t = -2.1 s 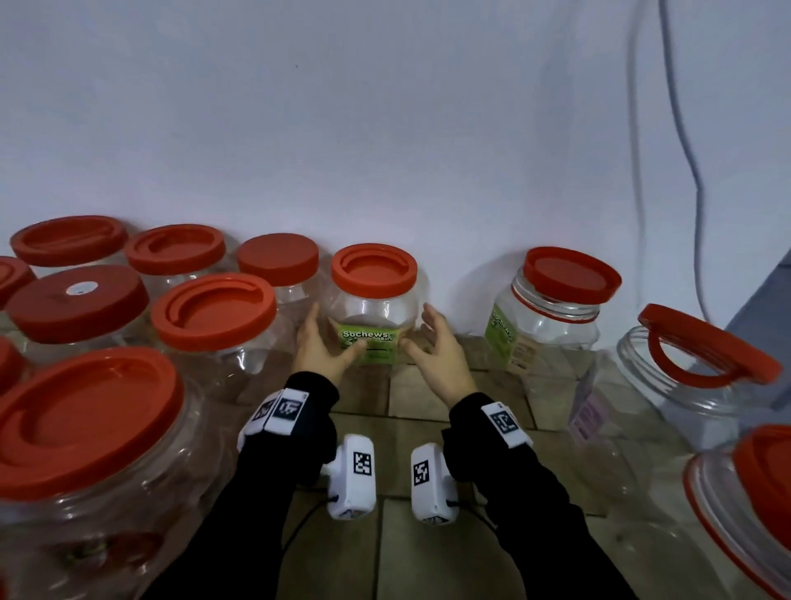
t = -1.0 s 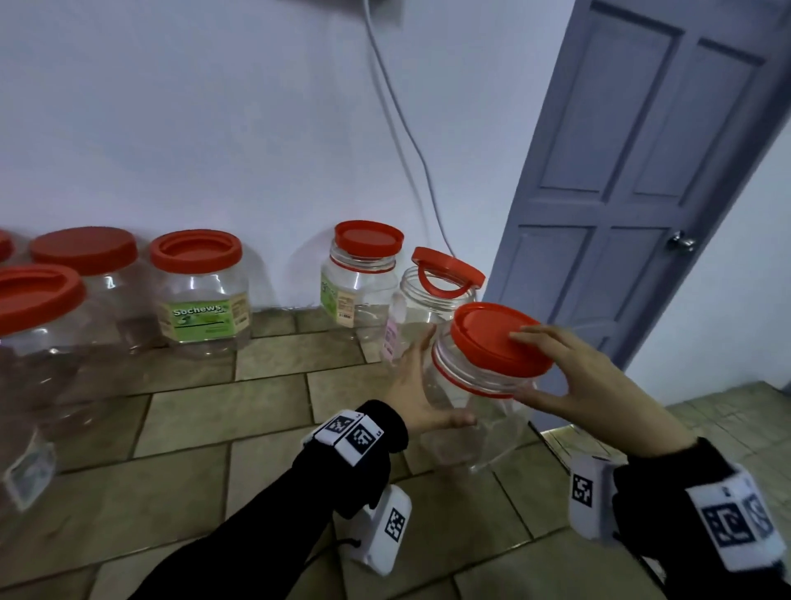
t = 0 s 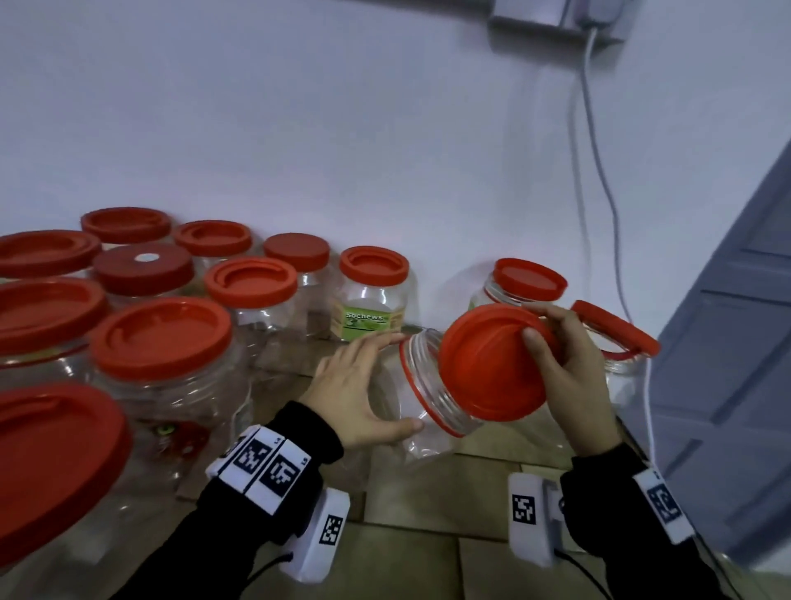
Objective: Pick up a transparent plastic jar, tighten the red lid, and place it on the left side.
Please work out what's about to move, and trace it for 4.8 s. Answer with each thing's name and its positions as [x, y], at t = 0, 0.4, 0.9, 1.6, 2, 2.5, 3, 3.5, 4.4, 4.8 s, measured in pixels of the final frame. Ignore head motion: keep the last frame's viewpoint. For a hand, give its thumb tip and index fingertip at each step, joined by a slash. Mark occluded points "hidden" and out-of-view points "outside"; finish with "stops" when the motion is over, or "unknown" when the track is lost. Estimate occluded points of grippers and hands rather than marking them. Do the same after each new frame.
clear plastic jar with red neck ring: [405, 396] [398, 401] [408, 407] [410, 409] [408, 410] [407, 407] [407, 401] [409, 403] [395, 399] [370, 394]
red lid of the clear jar: [497, 362] [460, 376] [462, 396] [467, 402] [466, 403] [463, 397] [457, 392] [459, 396] [433, 370] [372, 332]
left hand: [421, 426]/[409, 328] [415, 455]/[393, 325] [428, 444]/[422, 339] [431, 444]/[428, 344] [428, 445]/[428, 345] [427, 436]/[428, 344] [428, 429]/[422, 334] [428, 433]/[424, 337] [413, 415]/[389, 320] [358, 389]/[319, 322]
right hand: [526, 329]/[521, 306] [462, 346]/[447, 337] [464, 355]/[451, 336] [444, 432]/[463, 338] [468, 474]/[449, 336] [457, 458]/[451, 331] [440, 435]/[447, 335] [454, 442]/[435, 330] [431, 401]/[456, 335] [389, 379]/[413, 317]

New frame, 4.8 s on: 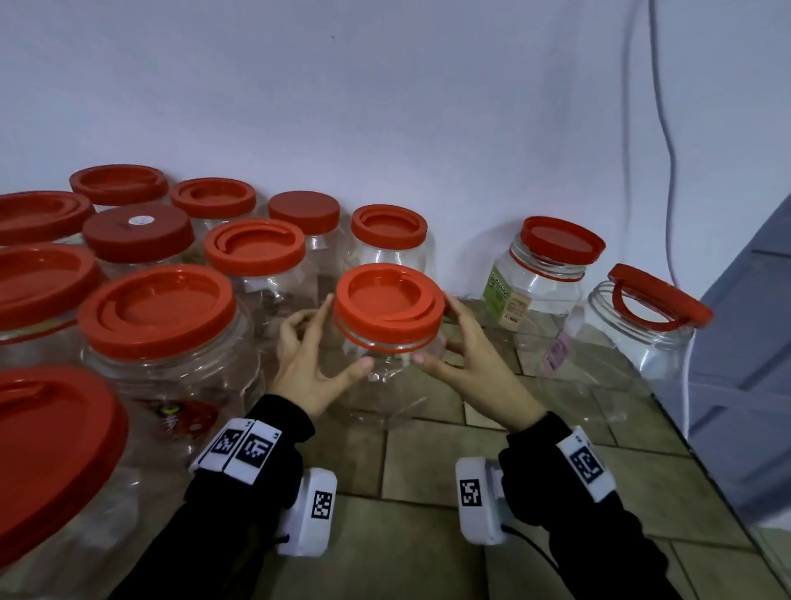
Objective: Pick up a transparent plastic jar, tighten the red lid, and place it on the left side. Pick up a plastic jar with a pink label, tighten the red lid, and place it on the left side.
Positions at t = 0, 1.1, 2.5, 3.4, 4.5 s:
clear plastic jar with red neck ring: [387, 369] [366, 335] stops
red lid of the clear jar: [388, 302] [367, 272] stops
plastic jar with pink label: [618, 350] [618, 350] [536, 446] [449, 540] [448, 545]
red lid of the pink-label jar: [660, 294] [660, 294] [624, 369] [523, 458] [537, 498]
left hand: [374, 366]/[330, 291] [521, 391]/[517, 334] [531, 476]/[504, 341] [458, 597]/[455, 401] outside/[459, 409]
right hand: [408, 355]/[434, 285] [584, 327]/[590, 279] [677, 322]/[655, 312] [530, 365]/[524, 409] [519, 554]/[515, 385]

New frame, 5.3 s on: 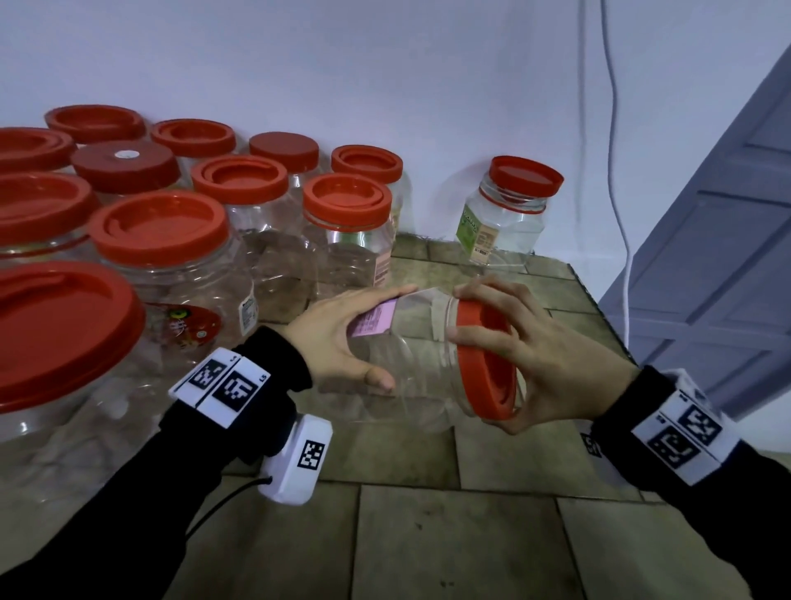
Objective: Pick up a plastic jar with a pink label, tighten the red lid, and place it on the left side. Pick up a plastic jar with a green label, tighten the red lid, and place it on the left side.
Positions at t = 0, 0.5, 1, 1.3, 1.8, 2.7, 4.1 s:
plastic jar with pink label: [410, 355] [406, 348] [407, 343] [403, 343] [407, 347] [406, 348] [308, 331]
red lid of the pink-label jar: [486, 356] [474, 341] [474, 339] [472, 342] [474, 348] [471, 355] [310, 254]
left hand: [406, 389]/[421, 274] [415, 388]/[416, 274] [414, 375]/[421, 272] [407, 380]/[422, 274] [415, 372]/[420, 268] [410, 378]/[422, 281] [299, 316]/[235, 230]
right hand: [479, 422]/[440, 322] [447, 409]/[450, 274] [450, 404]/[451, 276] [446, 403]/[454, 283] [443, 387]/[463, 273] [445, 351]/[469, 283] [357, 316]/[389, 249]

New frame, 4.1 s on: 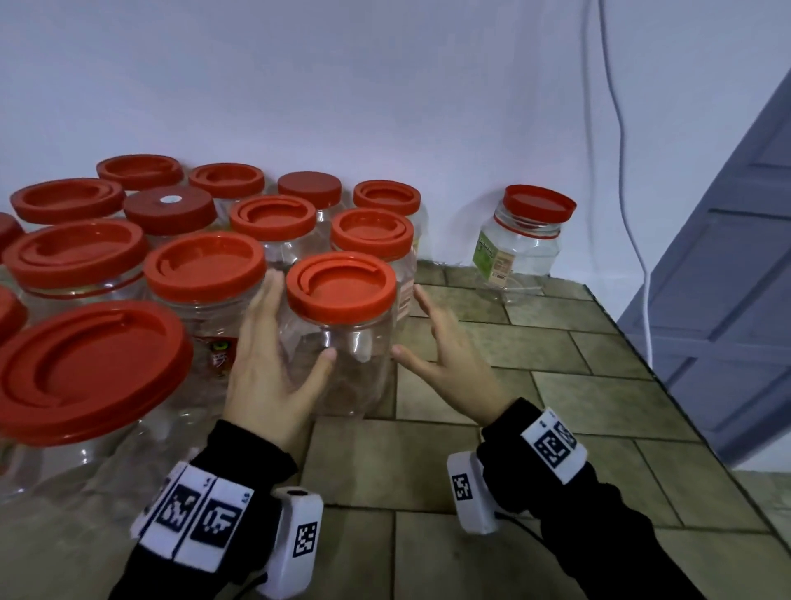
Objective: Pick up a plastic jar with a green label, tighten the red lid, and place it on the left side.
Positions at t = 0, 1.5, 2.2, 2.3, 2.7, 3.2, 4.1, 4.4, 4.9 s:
plastic jar with green label: [517, 254] [545, 264] [542, 385] [529, 409] [453, 493] [484, 504] [468, 498] [456, 509] [459, 526]
red lid of the green-label jar: [539, 203] [581, 213] [589, 356] [581, 368] [529, 436] [566, 487] [564, 492] [546, 490] [548, 514]
left hand: [340, 346]/[280, 268] [539, 287]/[486, 229] [531, 456]/[480, 317] [529, 490]/[470, 327] [471, 559]/[429, 362] [484, 569]/[456, 371] [473, 550]/[440, 367] [469, 580]/[432, 380] [474, 583]/[446, 389]
right hand: [388, 343]/[416, 279] [588, 234]/[589, 217] [581, 319]/[566, 321] [569, 331]/[555, 335] [526, 380]/[508, 373] [537, 533]/[523, 352] [543, 536]/[510, 345] [507, 497]/[509, 353] [524, 476]/[509, 375]

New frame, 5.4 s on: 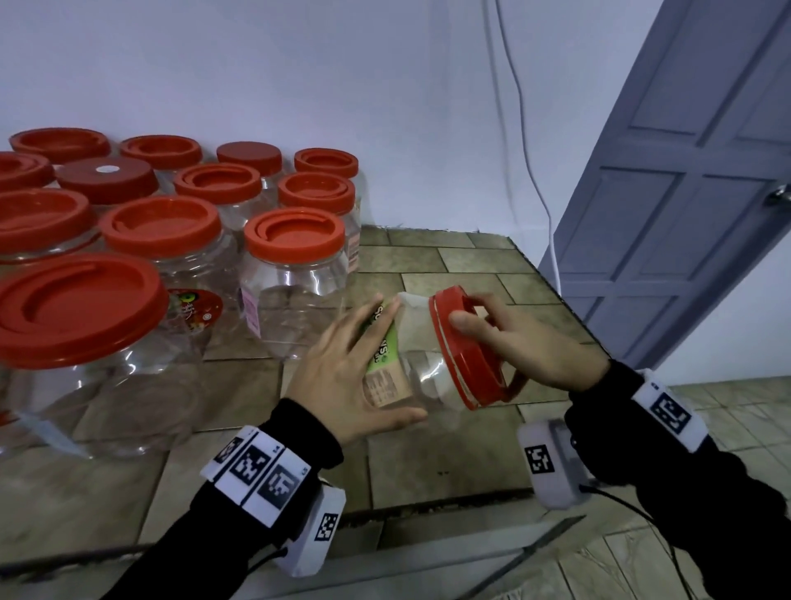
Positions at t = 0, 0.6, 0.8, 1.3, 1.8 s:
plastic jar with green label: [413, 356] [408, 357] [405, 359] [396, 356] [320, 395]
red lid of the green-label jar: [470, 345] [465, 345] [461, 345] [456, 342] [329, 319]
left hand: [431, 416]/[398, 295] [430, 412]/[393, 295] [426, 417]/[389, 297] [414, 416]/[379, 292] [309, 421]/[260, 319]
right hand: [443, 316]/[450, 295] [449, 304]/[450, 302] [463, 396]/[431, 276] [439, 375]/[417, 272] [360, 402]/[377, 307]

